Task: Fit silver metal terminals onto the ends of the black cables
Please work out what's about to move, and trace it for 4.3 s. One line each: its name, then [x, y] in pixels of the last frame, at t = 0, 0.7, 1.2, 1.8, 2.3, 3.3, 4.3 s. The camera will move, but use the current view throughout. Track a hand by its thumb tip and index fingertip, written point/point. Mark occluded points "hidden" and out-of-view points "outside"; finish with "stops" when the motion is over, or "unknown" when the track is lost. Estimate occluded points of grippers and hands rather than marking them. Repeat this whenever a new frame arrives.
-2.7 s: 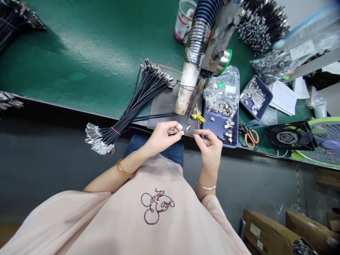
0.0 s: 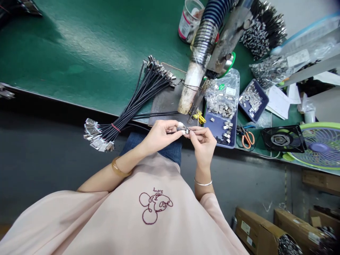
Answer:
black cable: [157, 115] [157, 115] [157, 115] [165, 123] [174, 135] [173, 131] [174, 128]
silver metal terminal: hidden hidden hidden hidden [224, 134] [187, 130] [189, 129]
thin solder wire: hidden hidden hidden hidden [218, 122] hidden [198, 122]
left hand: [184, 133]/[182, 135] [183, 126]/[185, 128] [183, 129]/[183, 131] [175, 121]/[178, 120] [178, 133]/[184, 133] [186, 131]/[180, 138] [184, 131]/[183, 133]
right hand: [190, 132]/[192, 135] [190, 129]/[190, 132] [190, 132]/[190, 135] [217, 122]/[218, 125] [218, 125]/[218, 130] [188, 133]/[186, 133] [192, 134]/[192, 133]

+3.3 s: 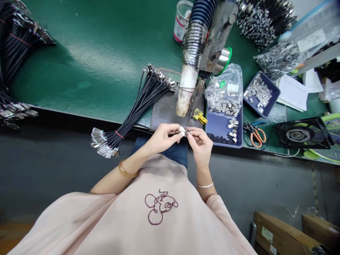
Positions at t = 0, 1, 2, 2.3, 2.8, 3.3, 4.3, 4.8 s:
black cable: [173, 134] [174, 131] [174, 127] stops
left hand: [185, 134]/[180, 141] [184, 133]/[183, 136] [185, 126]/[177, 132] [184, 128]/[176, 133] [185, 129]/[182, 135] [184, 129]/[178, 136] [184, 127]/[182, 132] [183, 129]/[180, 134]

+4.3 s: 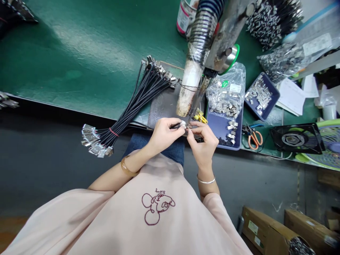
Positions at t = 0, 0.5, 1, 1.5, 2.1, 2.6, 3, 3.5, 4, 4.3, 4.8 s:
black cable: [175, 127] [175, 127] [175, 127] [174, 127] [174, 128] [170, 138] [170, 142] [170, 139] stops
silver metal terminal: [189, 127] [188, 129] [188, 128] [188, 128] [188, 130] [187, 138] [186, 144] [186, 146] [188, 130] stops
thin solder wire: hidden hidden hidden hidden hidden hidden hidden [223, 125] [212, 121] stops
left hand: [184, 128]/[181, 133] [183, 129]/[179, 134] [183, 129]/[179, 134] [184, 129]/[183, 132] [184, 130]/[183, 133] [179, 141]/[182, 145] [177, 146]/[181, 147] [184, 145]/[182, 147] [181, 136]/[179, 137] stops
right hand: [190, 131]/[188, 133] [191, 134]/[189, 136] [190, 133]/[189, 135] [189, 131]/[188, 134] [189, 135]/[187, 138] [196, 135]/[197, 139] [195, 140]/[193, 142] [216, 136]/[217, 138] [192, 136]/[193, 135] [190, 133]/[186, 136] [189, 133]/[186, 138]

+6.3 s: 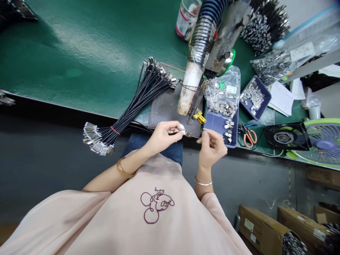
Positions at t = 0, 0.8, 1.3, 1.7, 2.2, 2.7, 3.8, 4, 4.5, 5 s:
black cable: hidden hidden hidden hidden [139, 126] [170, 136] [174, 131] [173, 129] [173, 127] [173, 126]
silver metal terminal: hidden hidden hidden hidden [228, 127] [220, 128] [193, 129] [190, 131] [193, 126] [189, 125]
thin solder wire: [208, 122] [209, 120] [210, 121] [229, 133] hidden hidden [213, 121] stops
left hand: [184, 133]/[183, 135] [187, 127]/[184, 128] [186, 128]/[184, 130] [184, 134]/[183, 138] [176, 121]/[171, 116] [182, 138]/[176, 146] [188, 135]/[184, 137] [188, 134]/[184, 135] [187, 131]/[184, 133] [186, 127]/[184, 132]
right hand: [204, 133]/[204, 131] [190, 130]/[191, 132] [191, 132]/[191, 135] [235, 154]/[234, 155] [227, 129]/[225, 130] [219, 128]/[224, 131] [197, 135]/[196, 135] [194, 137]/[193, 137] [197, 134]/[196, 134] [191, 133]/[189, 135]

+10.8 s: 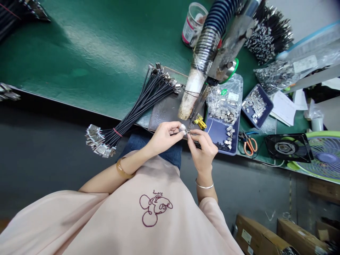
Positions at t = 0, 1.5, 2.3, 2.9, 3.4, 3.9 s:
black cable: [174, 132] [172, 139] stops
thin solder wire: [210, 125] [220, 128] [210, 129] stops
left hand: [184, 133]/[183, 134] [181, 141]/[179, 142] [181, 139]/[178, 140] [181, 140]/[178, 140] [181, 140]/[178, 141] [182, 140]/[179, 144]
right hand: [190, 137]/[188, 139] [219, 138]/[220, 140] [188, 137]/[185, 141] [190, 136]/[186, 141] [188, 136]/[186, 142] [192, 139]/[191, 134]

